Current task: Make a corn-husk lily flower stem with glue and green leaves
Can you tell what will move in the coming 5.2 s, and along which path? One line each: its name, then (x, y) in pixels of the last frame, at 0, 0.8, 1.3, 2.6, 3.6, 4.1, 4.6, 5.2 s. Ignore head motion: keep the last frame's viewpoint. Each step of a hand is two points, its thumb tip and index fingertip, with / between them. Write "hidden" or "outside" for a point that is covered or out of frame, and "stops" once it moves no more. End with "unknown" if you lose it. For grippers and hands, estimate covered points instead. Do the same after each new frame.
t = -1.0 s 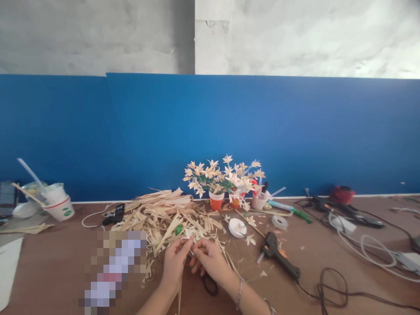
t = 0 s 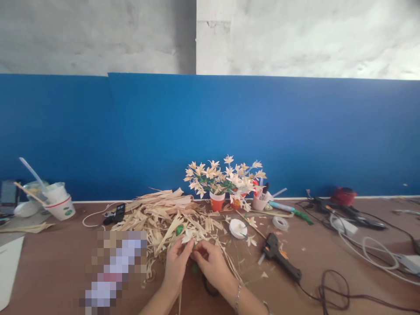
corn-husk lily flower with stem: (188, 237) (195, 244) (193, 242) (188, 238) (202, 251) (198, 246) (200, 248) (196, 241)
left hand: (194, 241)/(194, 239) (194, 247)/(196, 243) (194, 246)/(193, 245) (191, 240)/(193, 243) (200, 253)/(202, 257) (201, 250)/(200, 253) (203, 251)/(202, 255) (197, 247)/(196, 252)
right hand: (193, 251)/(193, 257) (196, 254)/(191, 259) (194, 253)/(192, 259) (209, 244)/(204, 246) (202, 239)/(207, 250) (202, 250)/(208, 252) (205, 241)/(204, 242) (205, 242)/(207, 249)

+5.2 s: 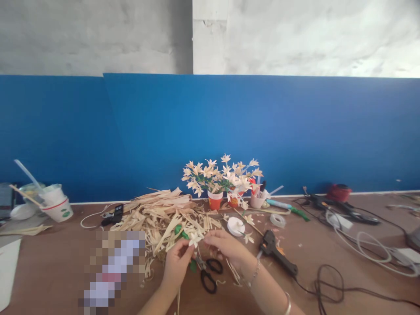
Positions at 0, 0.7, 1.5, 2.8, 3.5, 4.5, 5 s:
corn-husk lily flower with stem: (194, 240) (196, 242) (192, 241) (190, 237) (186, 234) (189, 235) (192, 235)
left hand: (196, 245)/(195, 250) (195, 247)/(195, 248) (194, 240)/(193, 246) (189, 239)/(191, 241) (189, 237)/(193, 242) (190, 239)/(191, 245) (194, 241)/(194, 244)
right hand: (203, 240)/(205, 247) (194, 250)/(201, 253) (194, 260)/(196, 251) (188, 255)/(191, 257) (190, 252)/(192, 256) (189, 249)/(193, 256) (194, 246)/(189, 252)

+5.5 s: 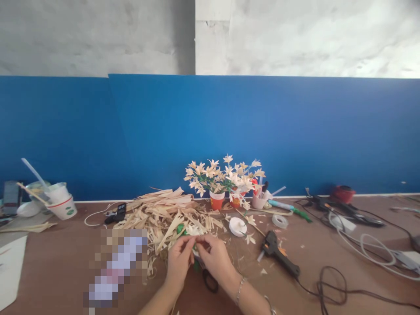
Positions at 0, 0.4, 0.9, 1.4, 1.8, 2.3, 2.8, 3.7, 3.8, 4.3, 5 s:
black hot glue gun: (276, 251) (276, 251) (276, 251) (276, 251) (276, 249) (288, 234) (218, 253) stops
left hand: (195, 239)/(196, 239) (194, 237)/(195, 238) (195, 239)/(196, 239) (195, 239)/(195, 238) (197, 241)/(197, 241) (197, 241)/(198, 242) (199, 241)/(199, 246) (200, 242)/(200, 247) stops
right hand: (200, 244)/(194, 243) (211, 247)/(205, 246) (231, 252)/(223, 252) (247, 248)/(240, 249) (285, 261)/(280, 247) (282, 237)/(280, 234) (223, 258)/(221, 255) (223, 261)/(222, 257) (221, 261)/(222, 257) stops

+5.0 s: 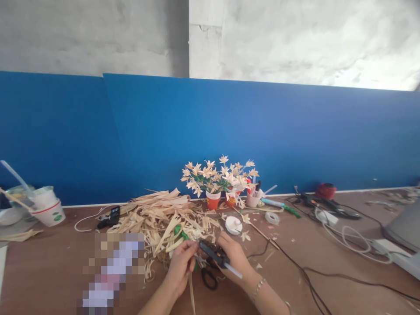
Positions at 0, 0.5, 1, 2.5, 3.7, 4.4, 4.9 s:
corn-husk lily flower with stem: (194, 242) (194, 243) (195, 241) (195, 236) (189, 231) (188, 232) (192, 234)
black hot glue gun: (214, 253) (214, 253) (214, 253) (274, 241) (272, 247) stops
green leaf strip: (181, 233) (181, 233) (181, 233) (181, 233) (198, 232) (199, 256) (199, 256)
left hand: (198, 243)/(198, 250) (198, 243)/(198, 250) (198, 243)/(198, 250) (198, 243)/(196, 249) (191, 237)/(191, 239) (192, 240)/(191, 246) (196, 243)/(195, 248)
right hand: (217, 256)/(219, 255) (216, 256)/(219, 255) (217, 255)/(220, 255) (275, 248)/(278, 244) (202, 231)/(201, 232) (204, 250)/(201, 251) (199, 239)/(204, 244)

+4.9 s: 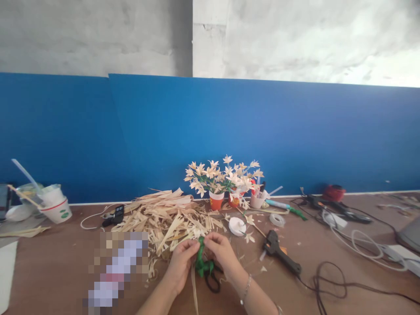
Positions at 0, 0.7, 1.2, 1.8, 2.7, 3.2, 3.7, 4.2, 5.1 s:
corn-husk lily flower with stem: (196, 234) (195, 234) (196, 237) (198, 236) (200, 237) (200, 237) (200, 236) (199, 235) (203, 239)
right hand: (203, 239)/(207, 245) (207, 251)/(202, 251) (198, 247)/(202, 248) (199, 244)/(204, 245) (199, 242)/(206, 246) (199, 243)/(206, 244) (200, 242)/(205, 240) (212, 243)/(206, 229) (203, 249)/(205, 248)

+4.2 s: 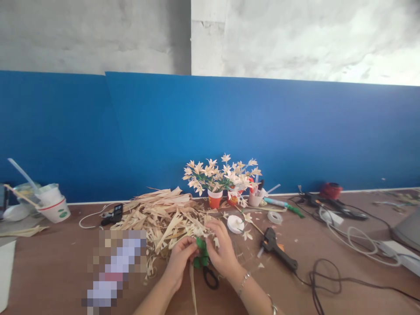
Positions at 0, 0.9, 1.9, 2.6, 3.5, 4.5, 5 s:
right hand: (210, 240)/(205, 227) (201, 246)/(203, 246) (200, 241)/(203, 244) (200, 240)/(203, 245) (198, 242)/(200, 248) (201, 241)/(203, 244) (211, 250)/(199, 244)

